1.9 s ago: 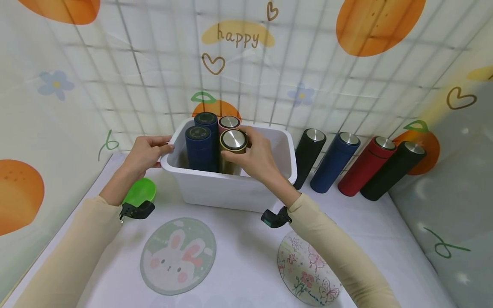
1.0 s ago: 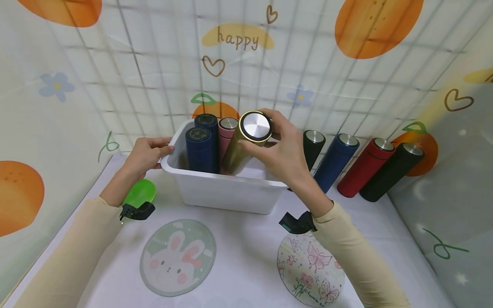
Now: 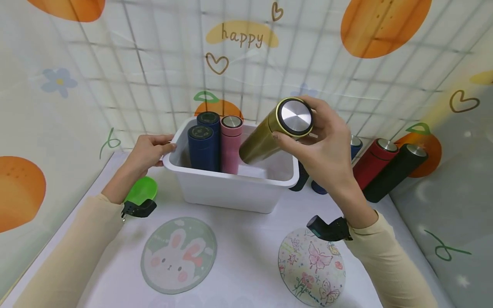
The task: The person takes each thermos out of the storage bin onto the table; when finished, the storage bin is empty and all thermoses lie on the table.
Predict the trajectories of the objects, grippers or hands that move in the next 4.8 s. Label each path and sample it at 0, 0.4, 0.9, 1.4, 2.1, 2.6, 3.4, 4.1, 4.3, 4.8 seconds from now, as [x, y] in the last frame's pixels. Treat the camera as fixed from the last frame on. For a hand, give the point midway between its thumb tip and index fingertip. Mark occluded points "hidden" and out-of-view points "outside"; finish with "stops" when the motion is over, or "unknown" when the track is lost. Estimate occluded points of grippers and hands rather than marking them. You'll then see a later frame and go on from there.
gold thermos: [273, 132] [290, 130] [306, 131] [315, 132] [339, 138] [340, 155] [320, 178] [314, 183] stops
right hand: [283, 119] [304, 119] [323, 123] [341, 123] [362, 131] [356, 144] [328, 162] [321, 163] [321, 163] [326, 158]

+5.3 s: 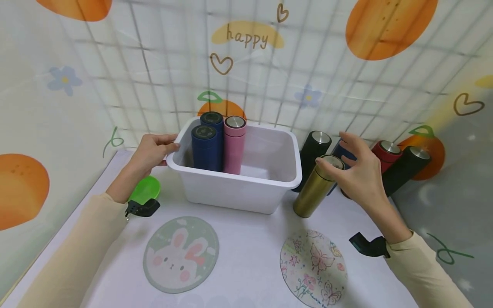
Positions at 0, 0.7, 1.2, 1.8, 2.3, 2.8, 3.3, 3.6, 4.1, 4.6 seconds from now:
right hand: [327, 147] [302, 128] [286, 120] [274, 115] [268, 111] [261, 109] [256, 109] [251, 115] [238, 124] [231, 127]

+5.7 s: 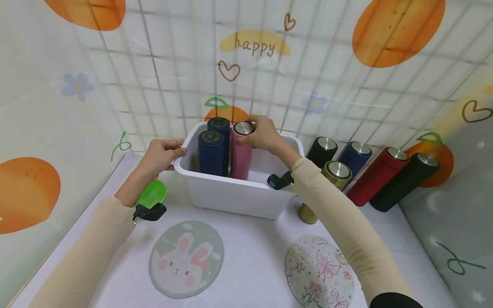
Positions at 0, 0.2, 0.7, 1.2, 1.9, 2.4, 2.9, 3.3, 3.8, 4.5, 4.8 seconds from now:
pink thermos: [242, 151] [242, 148] [248, 140] [258, 136] [269, 138] [285, 141] [302, 144] [317, 153] [343, 166] [377, 192] [380, 202]
right hand: [237, 134] [238, 131] [246, 121] [260, 118] [272, 124] [290, 129] [313, 136] [332, 150] [365, 166] [402, 194] [407, 201]

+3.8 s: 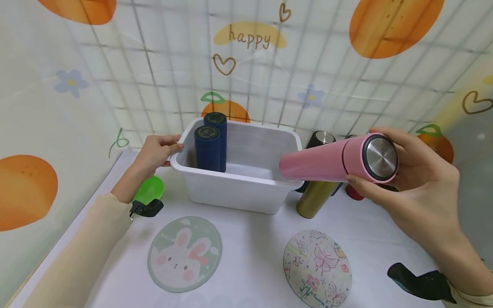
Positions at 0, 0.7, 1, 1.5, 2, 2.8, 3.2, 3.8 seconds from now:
pink thermos: [337, 161] [372, 185] [377, 195] [376, 208] [369, 208] [361, 198] [359, 192] [354, 188]
right hand: [360, 160] [399, 188] [404, 195] [394, 203] [382, 199] [375, 184] [371, 177] [362, 170]

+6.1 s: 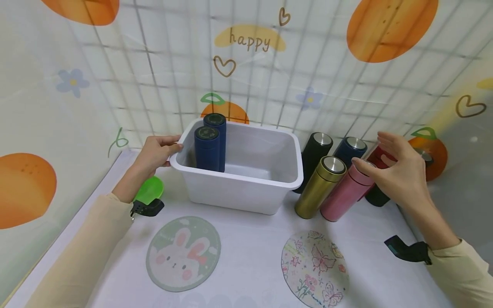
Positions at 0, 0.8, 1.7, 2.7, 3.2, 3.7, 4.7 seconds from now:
right hand: [364, 146] [318, 150] [286, 154] [248, 149] [230, 147] [216, 144] [208, 139]

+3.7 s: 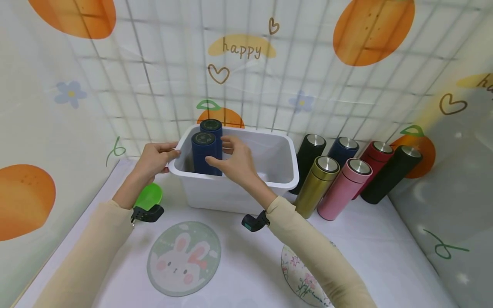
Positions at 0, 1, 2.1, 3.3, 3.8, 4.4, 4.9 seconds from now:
navy blue thermos with dark lid: [204, 153] [203, 154] [203, 157] [219, 154] [222, 148] [229, 144] [241, 140]
right hand: [213, 148] [204, 144] [196, 152] [216, 142] [225, 134] [234, 130] [251, 125]

